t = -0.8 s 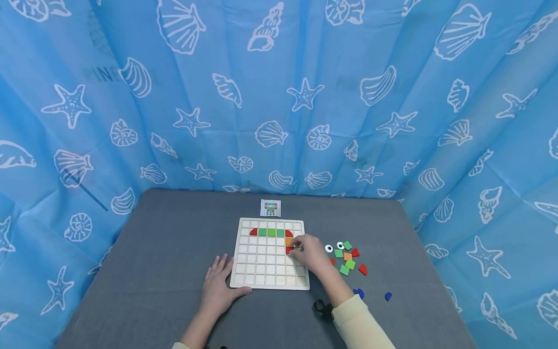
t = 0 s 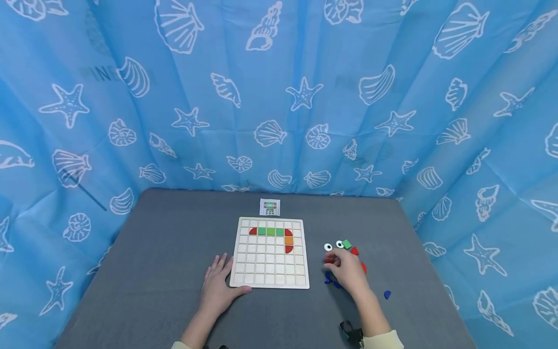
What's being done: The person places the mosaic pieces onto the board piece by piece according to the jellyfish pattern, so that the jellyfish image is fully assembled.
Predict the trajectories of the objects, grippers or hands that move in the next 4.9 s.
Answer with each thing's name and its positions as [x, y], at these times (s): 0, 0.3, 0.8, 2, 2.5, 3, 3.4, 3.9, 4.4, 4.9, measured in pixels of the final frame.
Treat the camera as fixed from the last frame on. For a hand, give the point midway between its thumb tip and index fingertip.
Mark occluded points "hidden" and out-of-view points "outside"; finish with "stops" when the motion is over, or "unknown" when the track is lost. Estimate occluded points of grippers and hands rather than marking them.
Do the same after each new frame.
green square tile: [343, 269] [343, 269] [348, 272] [332, 255] [313, 248] [298, 244] [284, 244] [279, 248] stops
right hand: [331, 262] [340, 271] [349, 274] [337, 255] [318, 249] [302, 246] [288, 245] [283, 250] [287, 247] [309, 244]

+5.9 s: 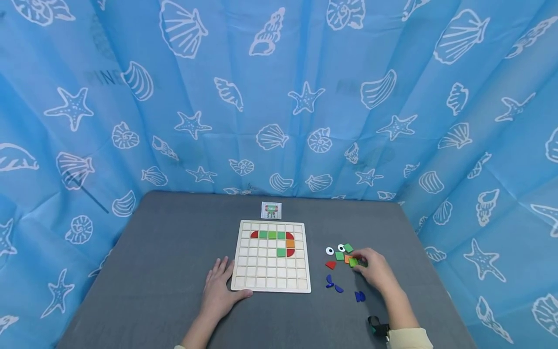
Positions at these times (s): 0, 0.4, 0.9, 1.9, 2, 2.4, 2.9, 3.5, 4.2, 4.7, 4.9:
lime green square tile: [353, 263] [354, 263] [353, 263] [314, 246] [307, 244] [287, 244] [273, 249] stops
right hand: [358, 263] [363, 265] [359, 267] [317, 248] [311, 247] [290, 247] [277, 252] [273, 253] [292, 249] [313, 245] [324, 243]

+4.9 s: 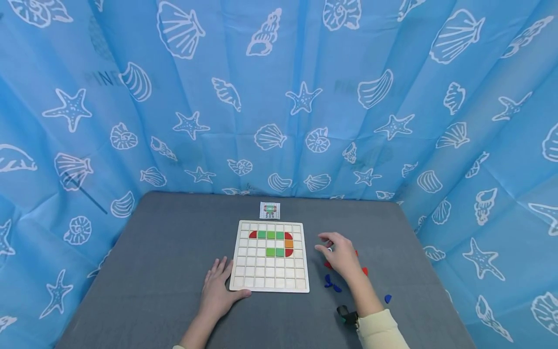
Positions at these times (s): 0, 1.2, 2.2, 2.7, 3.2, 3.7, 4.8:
green square tile: [346, 247] [347, 247] [318, 236] [298, 236] [280, 240] [264, 247] [261, 251]
right hand: [323, 242] [353, 250] [324, 238] [304, 239] [285, 242] [269, 248] [275, 251]

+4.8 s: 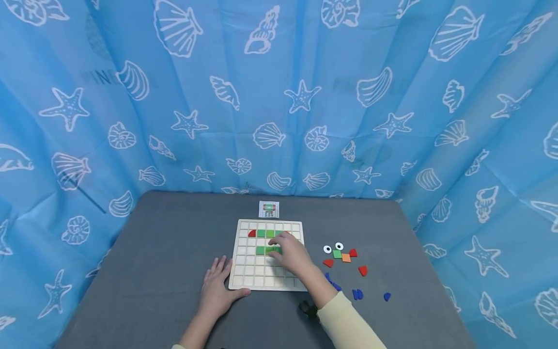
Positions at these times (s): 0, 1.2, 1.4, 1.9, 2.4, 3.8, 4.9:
red quarter-circle tile: [329, 263] [329, 263] [329, 263] [325, 257] [325, 256] [299, 242] [258, 243]
right hand: [274, 250] [328, 258] [330, 260] [330, 258] [332, 253] [302, 246] [263, 246]

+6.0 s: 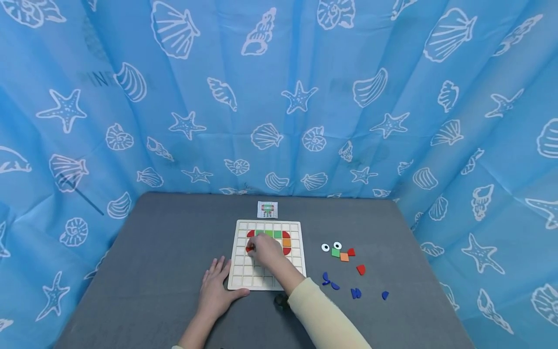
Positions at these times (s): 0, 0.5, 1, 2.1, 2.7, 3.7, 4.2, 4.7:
orange square tile: [344, 257] [344, 257] [344, 257] hidden [344, 257] [336, 253] [322, 247] [305, 243]
right hand: [253, 252] [256, 252] [279, 250] [340, 251] [350, 257] [342, 256] [327, 249] [310, 246]

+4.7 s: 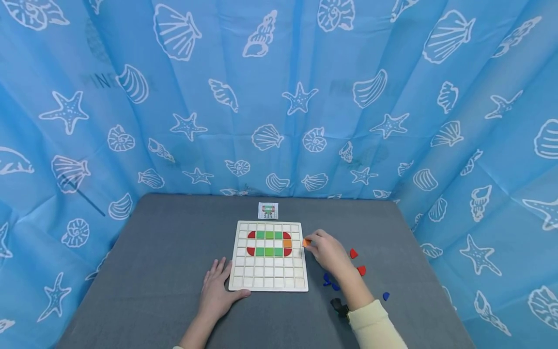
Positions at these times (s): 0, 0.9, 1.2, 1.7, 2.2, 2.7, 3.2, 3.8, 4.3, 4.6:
orange square tile: [306, 243] [274, 239] [262, 240] [251, 243] stops
right hand: [311, 246] [278, 241] [266, 240] [256, 242] [256, 242] [257, 240] [270, 240] [302, 243] [330, 239] [339, 240]

